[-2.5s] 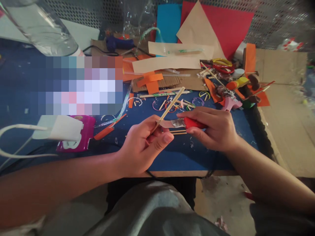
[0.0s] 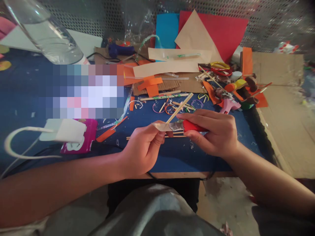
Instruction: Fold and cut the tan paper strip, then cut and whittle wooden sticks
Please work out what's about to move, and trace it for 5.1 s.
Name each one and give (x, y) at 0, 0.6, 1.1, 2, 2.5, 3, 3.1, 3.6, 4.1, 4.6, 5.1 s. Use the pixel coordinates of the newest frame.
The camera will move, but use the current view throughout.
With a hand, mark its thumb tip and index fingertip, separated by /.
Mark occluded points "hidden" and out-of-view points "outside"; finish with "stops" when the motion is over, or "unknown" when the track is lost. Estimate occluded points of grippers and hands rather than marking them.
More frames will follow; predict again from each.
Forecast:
red utility knife: (185, 125) (188, 121) (189, 121) (184, 125) (188, 120) (192, 104) (193, 104) (203, 101) (206, 96) (208, 95) (188, 120)
long wooden stick: (170, 119) (162, 112) (164, 113) (169, 118) (160, 115) (157, 119) (160, 120) (175, 136) (177, 137) (177, 138) (162, 124)
left hand: (166, 132)/(168, 142) (164, 121)/(164, 137) (165, 122)/(162, 138) (165, 128)/(165, 140) (161, 124)/(161, 141) (162, 120)/(162, 133) (165, 123)/(166, 134) (177, 137)/(176, 151) (178, 138)/(179, 150) (180, 139)/(179, 151) (170, 124)/(162, 139)
right hand: (182, 134)/(173, 118) (184, 129)/(178, 114) (186, 128)/(179, 115) (181, 132)/(175, 117) (184, 124)/(180, 112) (184, 111)/(183, 107) (182, 114)/(182, 107) (188, 116)/(186, 125) (187, 115)/(187, 124) (189, 114)/(187, 124) (187, 127)/(181, 122)

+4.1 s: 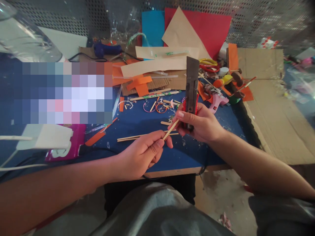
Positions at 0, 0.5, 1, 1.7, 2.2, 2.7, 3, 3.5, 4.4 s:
red utility knife: (191, 94) (192, 93) (176, 118) (173, 122) stops
long wooden stick: (166, 136) (166, 136) (150, 123) (151, 119) (152, 120) (154, 121) (153, 121) (156, 123) (157, 121)
left hand: (167, 137)/(170, 149) (169, 137)/(170, 149) (157, 123)/(152, 138) (154, 126)/(153, 139) (155, 127)/(154, 140) (156, 128)/(156, 142) (155, 127)/(155, 140) (158, 130)/(158, 143) (158, 130)/(158, 141)
right hand: (174, 114)/(176, 122) (175, 112)/(176, 122) (175, 125)/(170, 121) (170, 130)/(168, 122) (170, 130)/(168, 122) (170, 131)/(167, 123) (171, 131)/(168, 122) (169, 134)/(166, 124) (169, 132)/(166, 124)

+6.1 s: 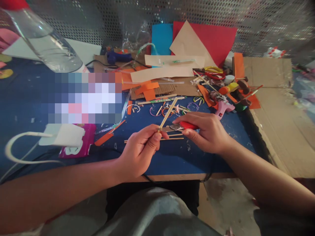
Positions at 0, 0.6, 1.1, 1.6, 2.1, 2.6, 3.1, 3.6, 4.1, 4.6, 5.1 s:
long wooden stick: (162, 125) (164, 125) (159, 124) (162, 138) (150, 123) (153, 123) (154, 123) (166, 127) (163, 128) stops
left hand: (161, 133)/(167, 139) (163, 134)/(168, 143) (161, 132)/(163, 142) (160, 143)/(167, 151) (154, 126)/(157, 139) (156, 126)/(159, 139) (157, 127)/(160, 139) (165, 133)/(168, 143) (164, 136)/(164, 149) (162, 133)/(162, 147) (164, 134)/(170, 142)
right hand: (180, 133)/(174, 124) (178, 135)/(172, 126) (179, 133)/(173, 124) (175, 126)/(176, 122) (180, 128)/(176, 124) (179, 130)/(175, 125) (179, 129)/(175, 124) (177, 135)/(173, 128) (179, 137)/(174, 128) stops

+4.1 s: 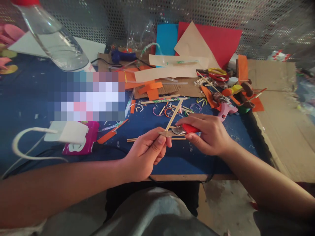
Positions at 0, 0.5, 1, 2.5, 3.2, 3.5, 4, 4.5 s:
red utility knife: (184, 128) (184, 128) (186, 127) (183, 132) (190, 112) (184, 121) (183, 124) (197, 106)
long wooden stick: (168, 127) (165, 125) (167, 126) (170, 128) (156, 122) (154, 123) (151, 122) (154, 125)
short wooden stick piece: (180, 129) (180, 129) (180, 129) (180, 129) (180, 129) (180, 129) (179, 129) (183, 124)
left hand: (168, 135)/(168, 148) (167, 132)/(166, 147) (169, 134)/(173, 142) (171, 135)/(175, 145) (159, 123)/(165, 131) (161, 124)/(160, 124) (158, 121)/(159, 122) (168, 125)/(158, 131)
right hand: (183, 137)/(177, 128) (183, 136)/(177, 127) (184, 135)/(178, 128) (182, 138)/(177, 130) (182, 118)/(182, 116) (177, 127)/(180, 124) (179, 129)/(177, 128) (181, 121)/(183, 125)

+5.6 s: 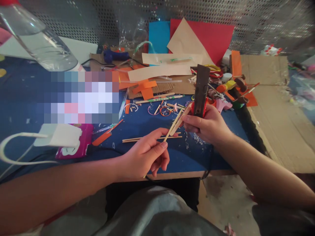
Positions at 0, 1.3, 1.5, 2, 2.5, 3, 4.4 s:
short wooden stick piece: (180, 121) (180, 122) (180, 122) (180, 122) (180, 122) (179, 123) (175, 130)
left hand: (171, 142)/(177, 138) (172, 143)/(178, 142) (173, 144)/(178, 142) (172, 144)/(178, 142) (173, 144)/(178, 142) (173, 144)/(178, 142) (172, 140)/(166, 154)
right hand: (180, 117)/(186, 120) (180, 118)/(185, 120) (179, 118)/(184, 121) (180, 119)/(184, 121) (180, 119)/(184, 122) (179, 119)/(183, 121) (181, 121)/(182, 112)

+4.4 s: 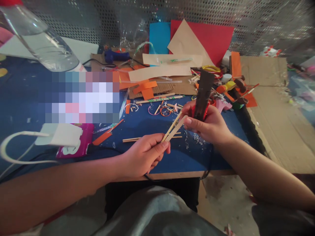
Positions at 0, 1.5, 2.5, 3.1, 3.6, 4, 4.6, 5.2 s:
red utility knife: (203, 98) (183, 113) (181, 142) (184, 144) (188, 140) (187, 141) (189, 142) (189, 143)
long wooden stick: (163, 139) (154, 154) (161, 152) (163, 152) (160, 153) (153, 149) (157, 151) (158, 150)
short wooden stick piece: (176, 129) (169, 135) (173, 145) (175, 142) (176, 140) (176, 142) (176, 145) (176, 149)
left hand: (172, 140)/(167, 153) (149, 156)/(153, 153) (153, 153)/(159, 153) (166, 152)/(171, 154) (150, 152)/(154, 153) (143, 151)/(148, 150) (155, 154)/(163, 153) (155, 151)/(163, 150)
right hand: (182, 120)/(182, 112) (174, 129)/(176, 126) (181, 143)/(184, 146) (186, 144)/(183, 147) (188, 142)/(185, 142) (189, 143)/(186, 144) (187, 148)/(184, 146) (186, 149)/(188, 151)

